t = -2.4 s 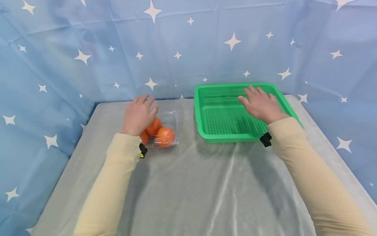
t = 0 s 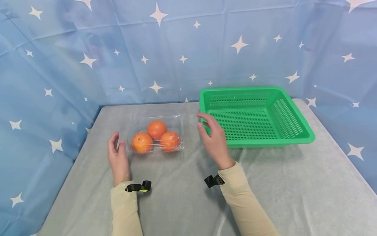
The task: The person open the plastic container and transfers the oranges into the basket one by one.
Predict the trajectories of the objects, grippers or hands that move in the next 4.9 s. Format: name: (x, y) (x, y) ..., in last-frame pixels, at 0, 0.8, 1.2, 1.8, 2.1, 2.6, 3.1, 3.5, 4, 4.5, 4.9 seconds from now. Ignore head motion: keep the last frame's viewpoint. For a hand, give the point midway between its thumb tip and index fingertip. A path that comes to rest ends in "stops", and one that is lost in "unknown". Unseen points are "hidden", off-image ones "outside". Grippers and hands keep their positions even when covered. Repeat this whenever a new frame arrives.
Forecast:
left hand: (124, 137) (131, 137) (133, 138) (135, 139) (138, 141) stops
right hand: (202, 120) (183, 129) (180, 131) (176, 137) stops

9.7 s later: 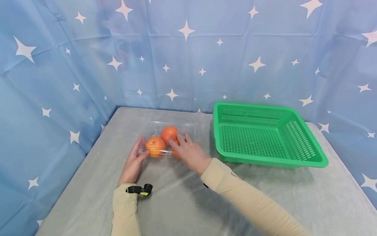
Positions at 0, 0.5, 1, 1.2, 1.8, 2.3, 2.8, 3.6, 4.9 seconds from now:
right hand: (177, 146) (178, 146) (179, 146) (179, 146) (180, 145) (180, 145) (179, 144) (180, 138) (185, 129)

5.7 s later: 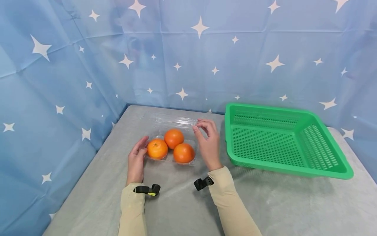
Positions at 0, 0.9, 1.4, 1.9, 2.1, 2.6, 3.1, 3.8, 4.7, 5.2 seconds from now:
clear plastic clamshell container: (173, 140) (174, 139) (173, 138) (173, 138) (174, 138) (174, 136) (174, 134) (175, 132) stops
right hand: (199, 128) (202, 126) (203, 126) (206, 127) (206, 127) (206, 126) (206, 125) (206, 123) (205, 124) (203, 126)

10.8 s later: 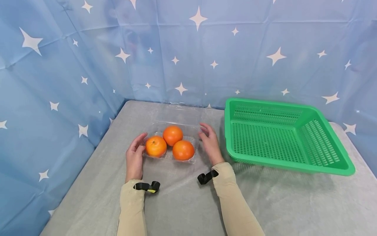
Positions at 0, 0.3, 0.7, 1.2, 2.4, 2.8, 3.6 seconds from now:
right hand: (204, 128) (203, 126) (199, 126) (189, 134) (184, 144) (184, 144) (187, 142)

